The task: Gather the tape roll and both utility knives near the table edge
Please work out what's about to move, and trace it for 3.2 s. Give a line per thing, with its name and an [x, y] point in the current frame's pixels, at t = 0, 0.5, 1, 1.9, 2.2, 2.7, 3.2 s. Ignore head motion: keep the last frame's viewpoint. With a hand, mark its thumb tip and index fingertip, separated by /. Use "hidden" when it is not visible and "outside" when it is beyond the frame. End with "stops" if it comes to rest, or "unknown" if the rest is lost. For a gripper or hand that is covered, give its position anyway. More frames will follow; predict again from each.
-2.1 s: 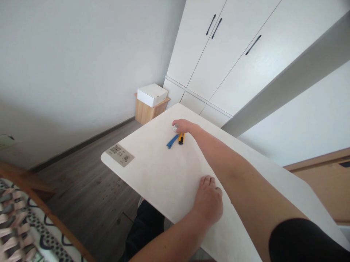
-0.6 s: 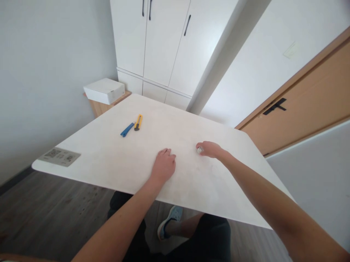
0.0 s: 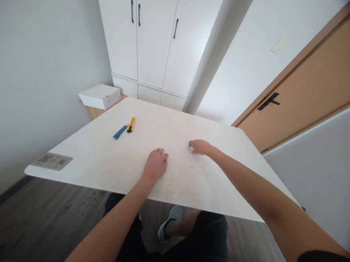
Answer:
clear tape roll: [191, 148] [192, 148] [229, 149] [246, 155] stops
right hand: [194, 153]/[190, 147] [194, 153]/[190, 147] [230, 154]/[226, 148] [243, 161]/[245, 151] [208, 139]/[208, 138] [130, 126]/[137, 125] [138, 126]/[139, 124]

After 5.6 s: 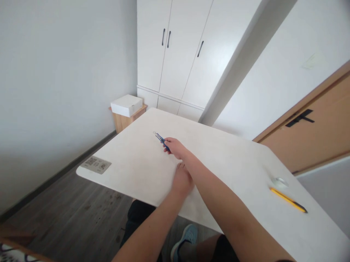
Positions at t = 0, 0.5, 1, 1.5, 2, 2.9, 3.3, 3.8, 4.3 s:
blue utility knife: [163, 142] [279, 199] [297, 212] [329, 224] [329, 224] [329, 224] [329, 224] [329, 224] [309, 206]
left hand: [193, 173]/[198, 168] [189, 171]/[190, 168] stops
right hand: [163, 141]/[160, 142] [274, 199]/[271, 196] [292, 212]/[286, 203] [224, 190]/[224, 178] [225, 190]/[224, 178] [224, 190]/[225, 178] [224, 190]/[225, 178] [268, 194]/[261, 189] [290, 201]/[285, 197]

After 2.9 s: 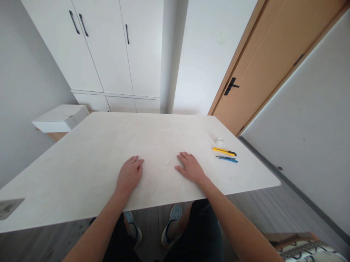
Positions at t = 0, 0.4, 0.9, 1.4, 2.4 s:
yellow utility knife: [225, 151] [225, 151] [225, 151] [222, 150] [226, 140]
blue utility knife: [227, 159] [227, 159] [227, 159] [226, 151] [225, 136]
right hand: [176, 166]/[177, 156] [176, 166]/[177, 156] [210, 154]/[207, 152] [226, 152]/[224, 151] [218, 140]/[223, 138]

